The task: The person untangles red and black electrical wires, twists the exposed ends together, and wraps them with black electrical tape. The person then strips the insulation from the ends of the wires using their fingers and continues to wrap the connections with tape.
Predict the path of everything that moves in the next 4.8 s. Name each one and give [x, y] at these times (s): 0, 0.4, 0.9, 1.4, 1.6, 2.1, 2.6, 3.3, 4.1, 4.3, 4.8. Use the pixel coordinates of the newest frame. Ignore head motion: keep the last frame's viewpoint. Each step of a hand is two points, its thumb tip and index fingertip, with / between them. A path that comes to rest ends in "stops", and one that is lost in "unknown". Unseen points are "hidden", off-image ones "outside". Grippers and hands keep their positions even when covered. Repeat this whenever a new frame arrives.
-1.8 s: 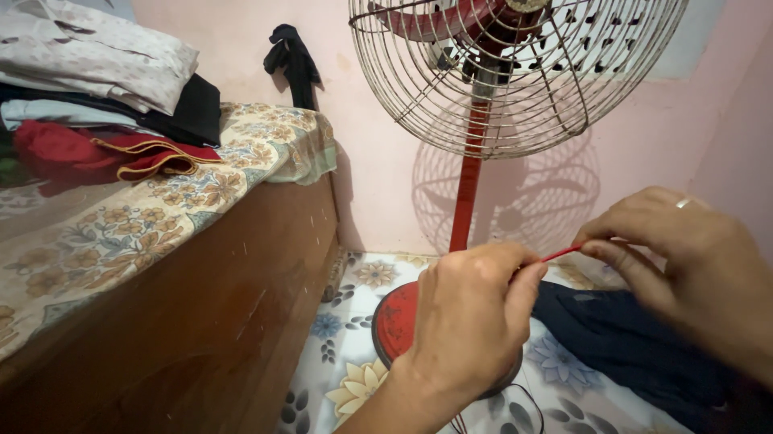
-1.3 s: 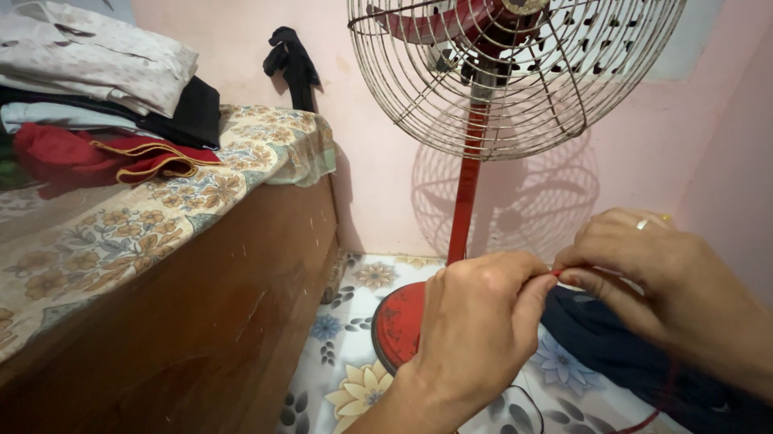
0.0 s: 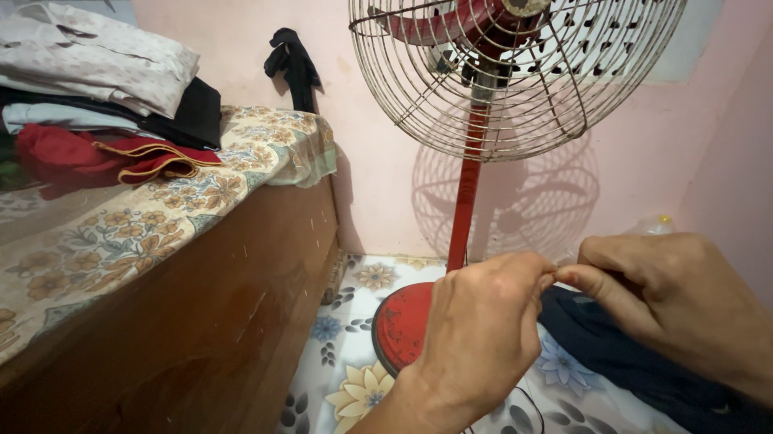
red electrical wire: [554, 274] [550, 272] [554, 279] [562, 280] [557, 278] [553, 260] [551, 251] [561, 287] [554, 264] [553, 266] [554, 293]
left hand: [542, 278]/[548, 277] [531, 281]/[544, 280] [548, 280]/[533, 288] [550, 280]/[536, 287] [548, 280]/[543, 286] [530, 274]/[521, 284] [523, 270]/[510, 281] [556, 291]/[544, 296] [529, 283]/[515, 295] [528, 283]/[515, 294] [556, 300]/[538, 308]
right hand: [564, 278]/[604, 286] [571, 281]/[572, 266] [574, 290]/[565, 269] [568, 293]/[581, 271] [570, 288]/[581, 271] [589, 257]/[591, 243] [590, 248]/[598, 243] [578, 297]/[564, 281] [589, 271]/[591, 269] [584, 273]/[589, 270] [563, 297]/[553, 289]

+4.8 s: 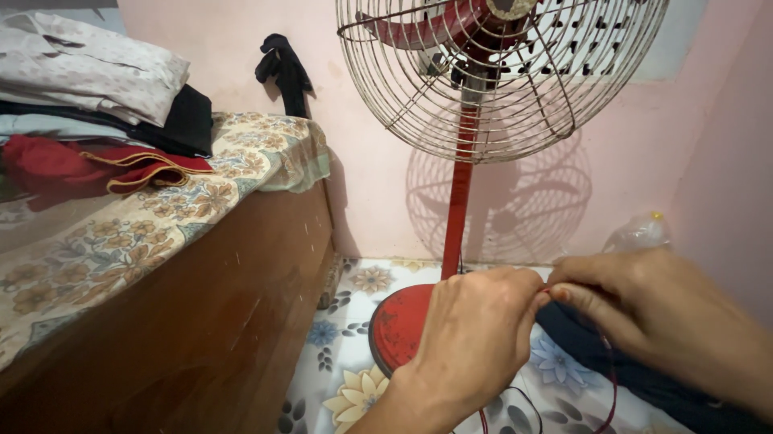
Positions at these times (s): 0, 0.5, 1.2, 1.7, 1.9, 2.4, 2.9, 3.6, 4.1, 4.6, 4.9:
red electrical wire: [545, 289] [548, 287] [537, 258] [517, 248] [514, 248] [559, 258] [584, 251] [591, 313] [593, 321] [613, 326] [628, 324]
left hand: [546, 296]/[529, 304] [544, 293]/[534, 297] [514, 269]/[501, 283] [517, 257]/[513, 253] [513, 257]/[512, 252] [556, 262]/[557, 251] [569, 260]/[572, 249] [589, 319]/[589, 313] [593, 326]/[593, 323] [612, 332]/[608, 318] [612, 329]/[607, 318]
right hand: [554, 293]/[544, 286] [566, 290]/[562, 280] [567, 268]/[575, 267] [523, 256]/[529, 242] [523, 255]/[527, 251] [577, 279]/[573, 264] [611, 258]/[612, 245] [599, 318]/[601, 304] [599, 326]/[599, 316] [628, 326]/[634, 317] [664, 332]/[665, 320]

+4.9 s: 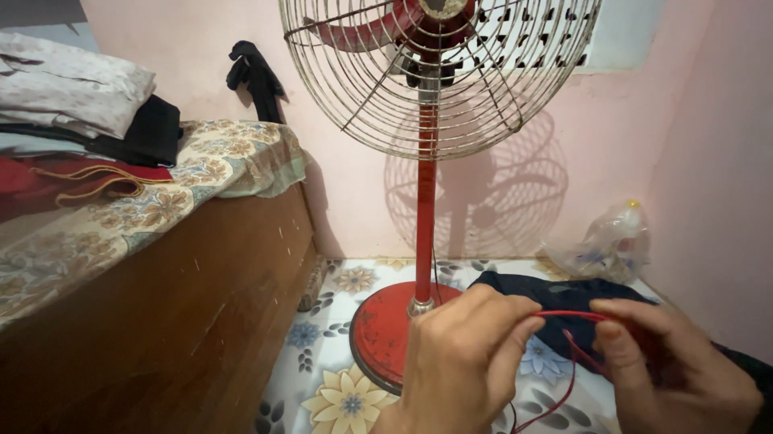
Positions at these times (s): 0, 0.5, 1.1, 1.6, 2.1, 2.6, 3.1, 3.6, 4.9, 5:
red electrical wire: [564, 313] [569, 318] [572, 237] [606, 276] [634, 344] [629, 349] [585, 321] [557, 308] [612, 282] [612, 285]
left hand: [537, 319]/[532, 308] [546, 321]/[540, 307] [510, 314]/[535, 264] [545, 326]/[571, 279] [620, 376]/[628, 347] [603, 374]/[616, 354] [551, 323]/[535, 316] [533, 327]/[540, 311] [598, 376]/[604, 286] [601, 382]/[603, 292]
right hand: [607, 321]/[609, 308] [593, 343]/[602, 327] [578, 333]/[628, 251] [592, 362]/[626, 303] [630, 356]/[648, 319] [659, 352]/[662, 336] [600, 383]/[632, 328] [559, 386]/[574, 315] [593, 365]/[612, 291] [592, 373]/[619, 294]

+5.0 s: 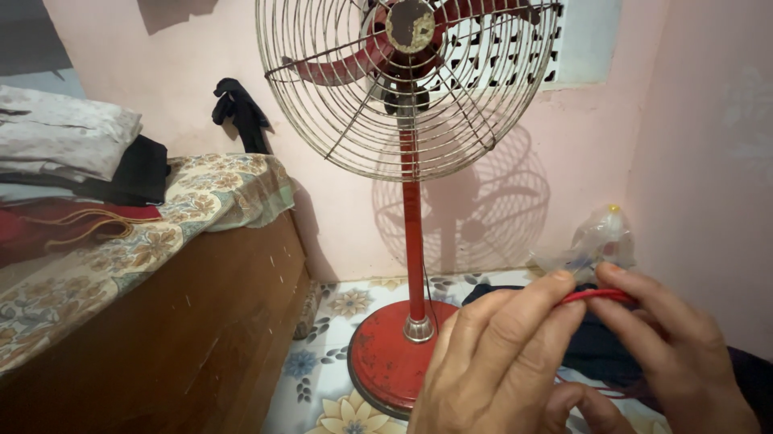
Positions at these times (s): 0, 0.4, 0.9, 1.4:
red electrical wire: [589, 294] [571, 285] [574, 285] [572, 295]
left hand: [580, 390]/[572, 304] [510, 330]/[502, 309] [511, 332]/[497, 305] [509, 333]/[502, 313]
right hand: [583, 380]/[601, 301] [573, 360]/[620, 283] [586, 357]/[644, 282] [588, 364]/[629, 297]

